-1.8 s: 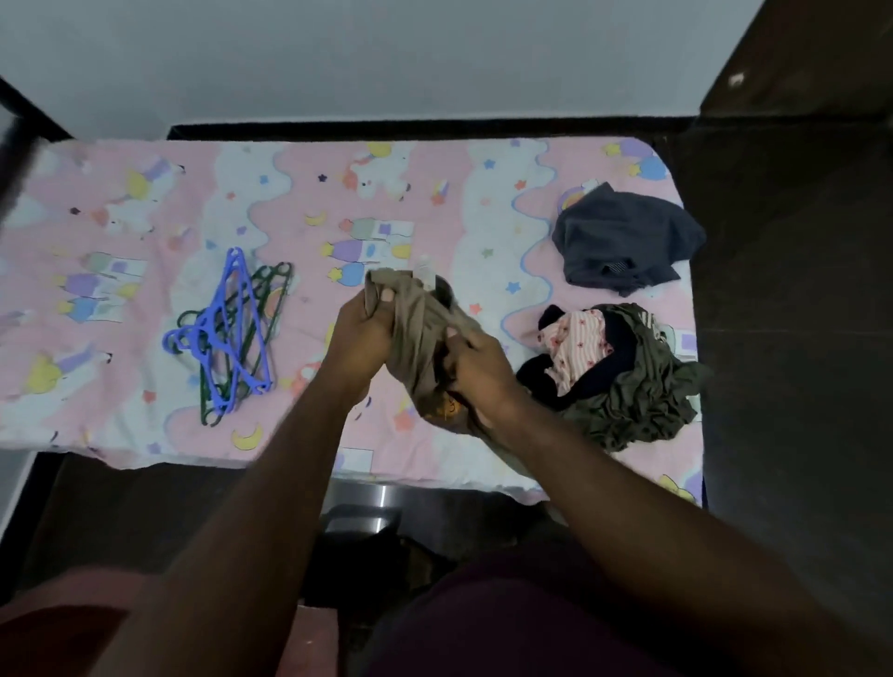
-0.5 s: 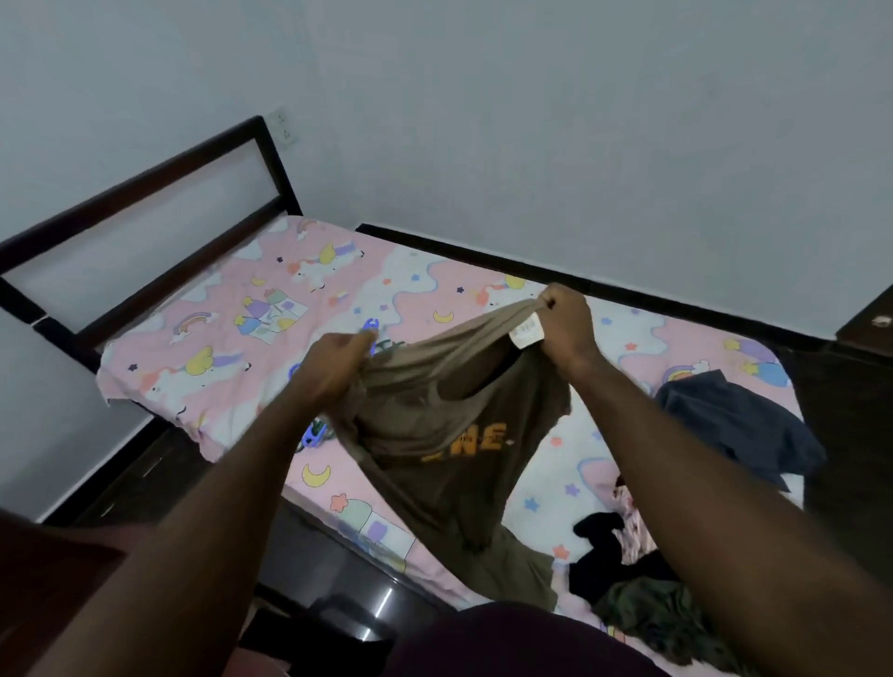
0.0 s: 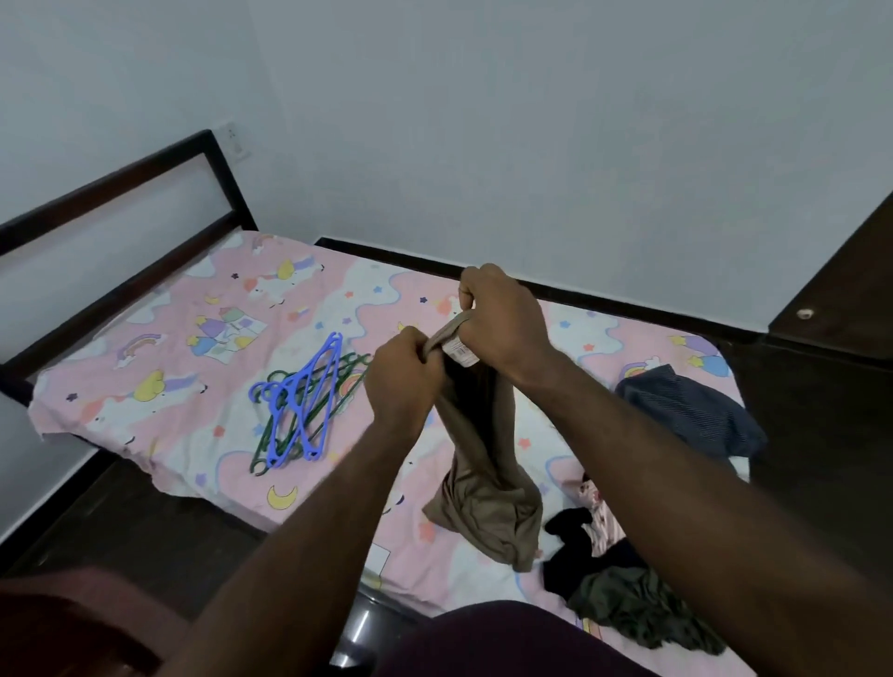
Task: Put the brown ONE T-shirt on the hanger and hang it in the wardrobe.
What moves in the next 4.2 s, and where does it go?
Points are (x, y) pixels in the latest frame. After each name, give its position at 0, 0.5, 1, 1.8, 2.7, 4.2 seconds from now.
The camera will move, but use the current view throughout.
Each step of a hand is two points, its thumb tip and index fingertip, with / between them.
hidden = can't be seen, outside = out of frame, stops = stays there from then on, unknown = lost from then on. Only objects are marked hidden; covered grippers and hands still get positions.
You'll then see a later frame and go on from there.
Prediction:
brown ONE T-shirt: (484, 454) (442, 437) (402, 427) (483, 393) (497, 400) (458, 221)
left hand: (433, 348)/(429, 353) (353, 346)/(374, 349) (325, 294)/(326, 316) (409, 315)/(410, 308) (425, 368)/(413, 369) (225, 69)/(217, 100)
right hand: (481, 322)/(468, 308) (540, 344)/(535, 345) (495, 322)/(490, 325) (475, 243)/(489, 251) (490, 234)/(508, 242) (674, 43)/(662, 43)

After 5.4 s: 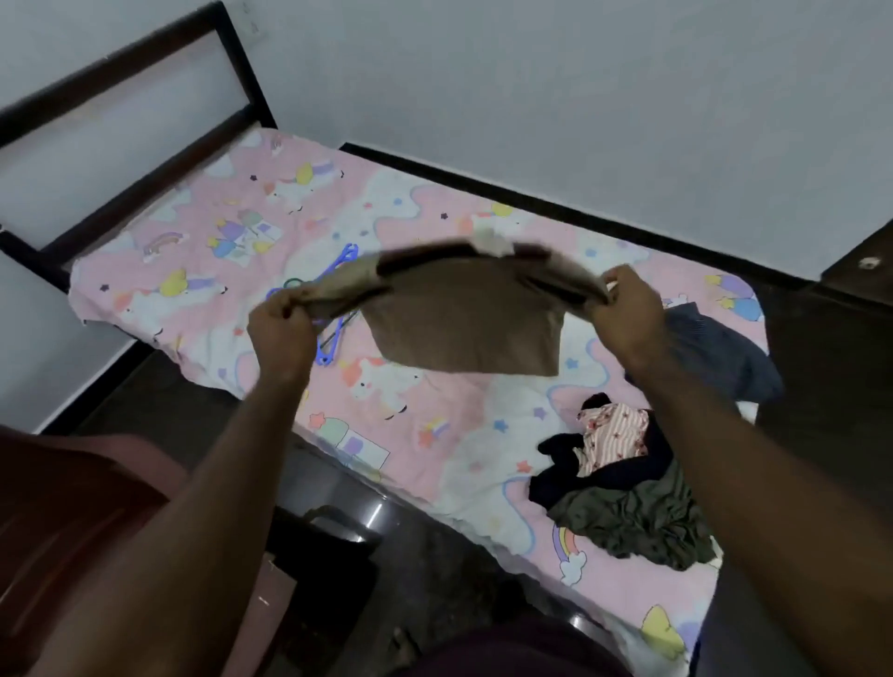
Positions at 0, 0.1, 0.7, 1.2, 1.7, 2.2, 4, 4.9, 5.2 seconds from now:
brown ONE T-shirt: (460, 310) (447, 323) (417, 364) (436, 318) (449, 215) (431, 154) (456, 336) (457, 291) (454, 333)
left hand: (298, 321)/(318, 293) (298, 358)/(312, 338) (225, 307)/(236, 302) (261, 182)/(266, 174) (255, 47)/(257, 21) outside (371, 385)/(357, 379) (374, 287)/(377, 291) (358, 356)/(357, 361)
right hand: (590, 306)/(594, 292) (594, 346)/(590, 338) (614, 320)/(590, 307) (633, 213)/(600, 193) (657, 58)/(643, 24) outside (528, 386)/(532, 387) (552, 296)/(550, 305) (528, 376)/(533, 391)

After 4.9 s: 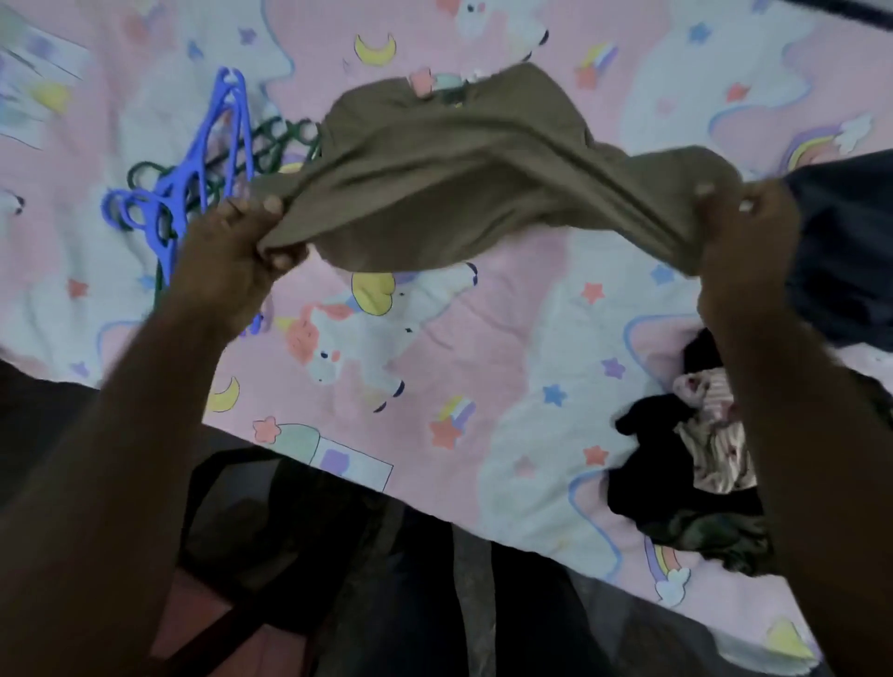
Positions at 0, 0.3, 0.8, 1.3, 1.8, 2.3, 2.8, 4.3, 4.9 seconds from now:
brown ONE T-shirt: (467, 174) (465, 254) (458, 251) (457, 271) (467, 268) (467, 274) (467, 274) (486, 291) (473, 299)
blue plastic hanger: (223, 174) (223, 174) (223, 174) (223, 174) (223, 174) (229, 202) (322, 201) (538, 564) (524, 425)
left hand: (289, 211)/(298, 217) (301, 337)/(302, 351) (269, 353)/(270, 368) (365, 400)/(339, 367) (325, 394)/(315, 374) (244, 311)/(241, 319) (301, 348)/(302, 353) (470, 378)/(465, 380) (463, 392)/(450, 366)
right hand: (704, 185)/(693, 204) (610, 327)/(612, 343) (634, 302)/(638, 322) (530, 368)/(542, 344) (429, 397)/(454, 329) (425, 397)/(452, 326) (454, 438)/(469, 397) (574, 527)/(571, 573) (577, 435)/(556, 465)

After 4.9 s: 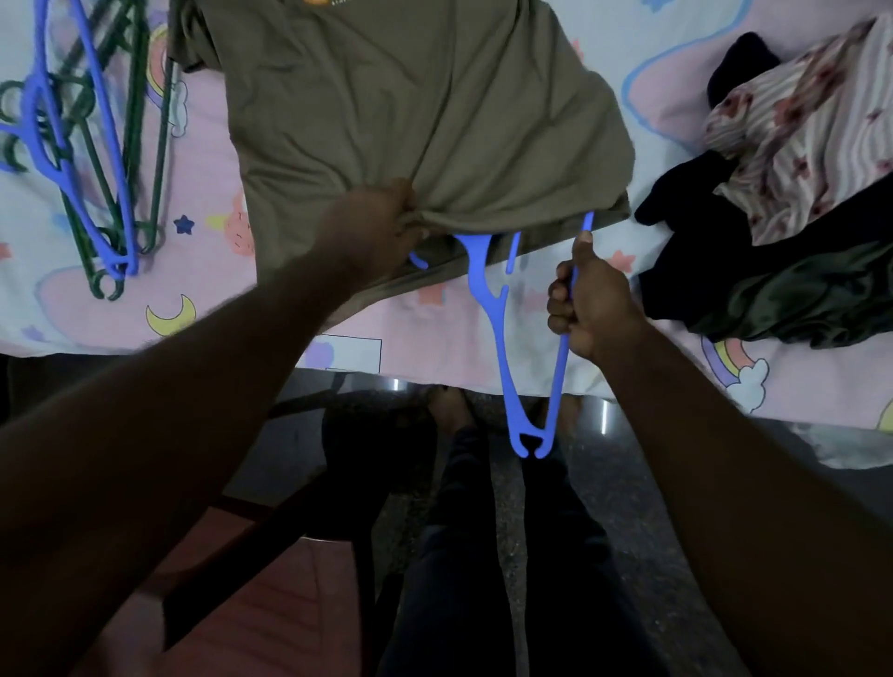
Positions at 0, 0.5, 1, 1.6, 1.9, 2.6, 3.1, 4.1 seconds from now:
brown ONE T-shirt: (419, 119) (437, 129) (419, 131) (410, 122) (415, 133) (401, 111) (402, 120) (397, 89)
blue plastic hanger: (523, 258) (516, 210) (459, 230) (341, 286) (341, 286) (341, 286) (369, 259) (443, 188)
left hand: (427, 219)/(405, 197) (263, 245)/(265, 225) (286, 255)/(276, 280) (301, 235)/(308, 265) (272, 311)/(263, 295) (314, 323)/(296, 318) (313, 324)/(301, 317) (209, 248)/(223, 247)
right hand: (584, 234)/(565, 276) (563, 215)/(535, 234) (483, 236)/(473, 226) (569, 155)/(555, 168) (634, 151)/(650, 152) (625, 245)/(610, 238) (646, 212)/(657, 239) (721, 117)/(692, 121)

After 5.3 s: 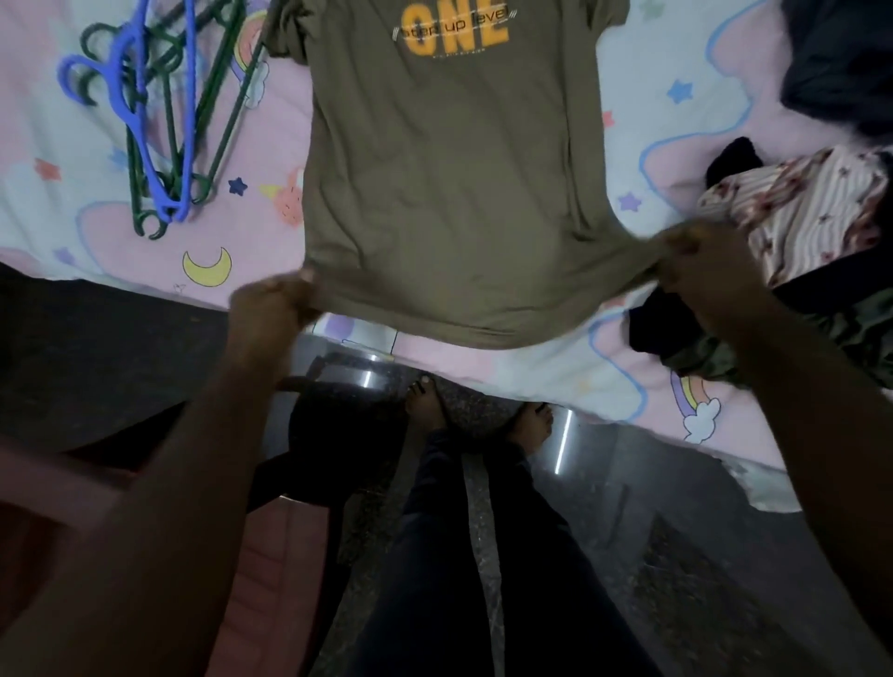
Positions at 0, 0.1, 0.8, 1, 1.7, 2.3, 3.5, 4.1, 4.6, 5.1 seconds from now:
brown ONE T-shirt: (458, 161) (467, 143) outside (439, 89) (552, 91) hidden hidden hidden outside (522, 118)
left hand: (312, 281)/(324, 280) (263, 271)/(269, 249) unknown
right hand: (659, 264)/(654, 258) (732, 230)/(720, 215) outside outside/(863, 254) outside/(867, 215) unknown

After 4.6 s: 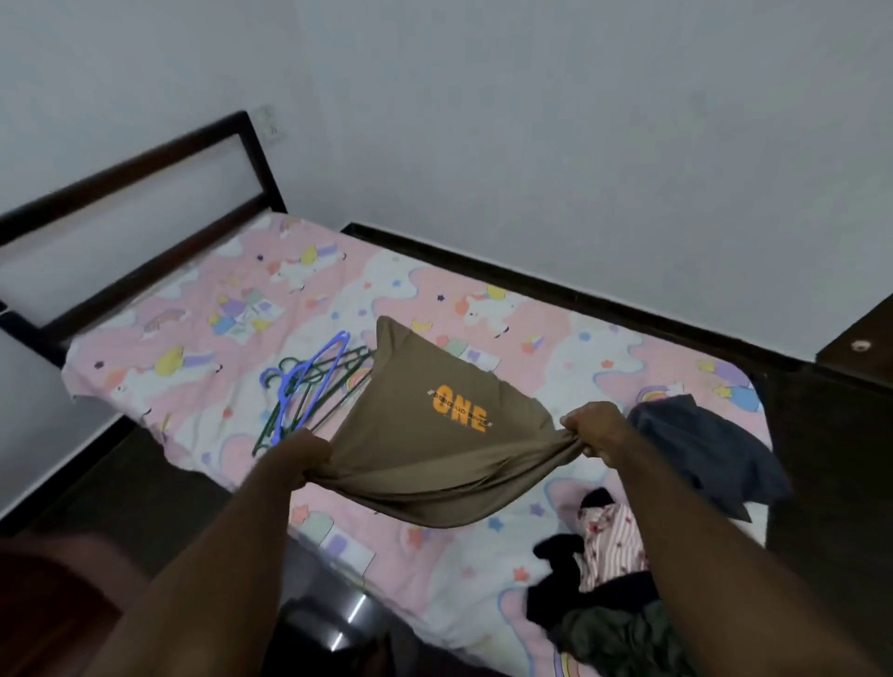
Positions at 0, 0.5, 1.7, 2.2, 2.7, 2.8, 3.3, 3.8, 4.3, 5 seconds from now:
brown ONE T-shirt: (440, 436) (448, 459) (451, 462) (443, 435) (452, 443) (454, 446) (392, 409) (335, 388) (370, 388) (382, 382)
blue plastic hanger: (430, 395) (453, 395) (455, 417) (452, 375) (444, 336) (444, 318) (410, 220) (399, 211) (403, 226) (396, 204)
left hand: (326, 460)/(322, 459) (343, 479)/(343, 485) (416, 403)/(412, 405) (434, 364)/(432, 362) (417, 262)/(415, 252) (362, 223)/(357, 210) (212, 312)/(204, 303) (77, 259)/(80, 249) (269, 250)/(277, 262) (271, 232)/(281, 220)
right hand: (564, 428)/(568, 426) (536, 452)/(535, 452) (460, 467)/(458, 462) (474, 396)/(471, 387) (427, 273)/(423, 286) (420, 239)/(417, 256) (363, 66)/(362, 105) (374, 44)/(368, 81) (354, 68)/(354, 104) (530, 199)/(525, 209)

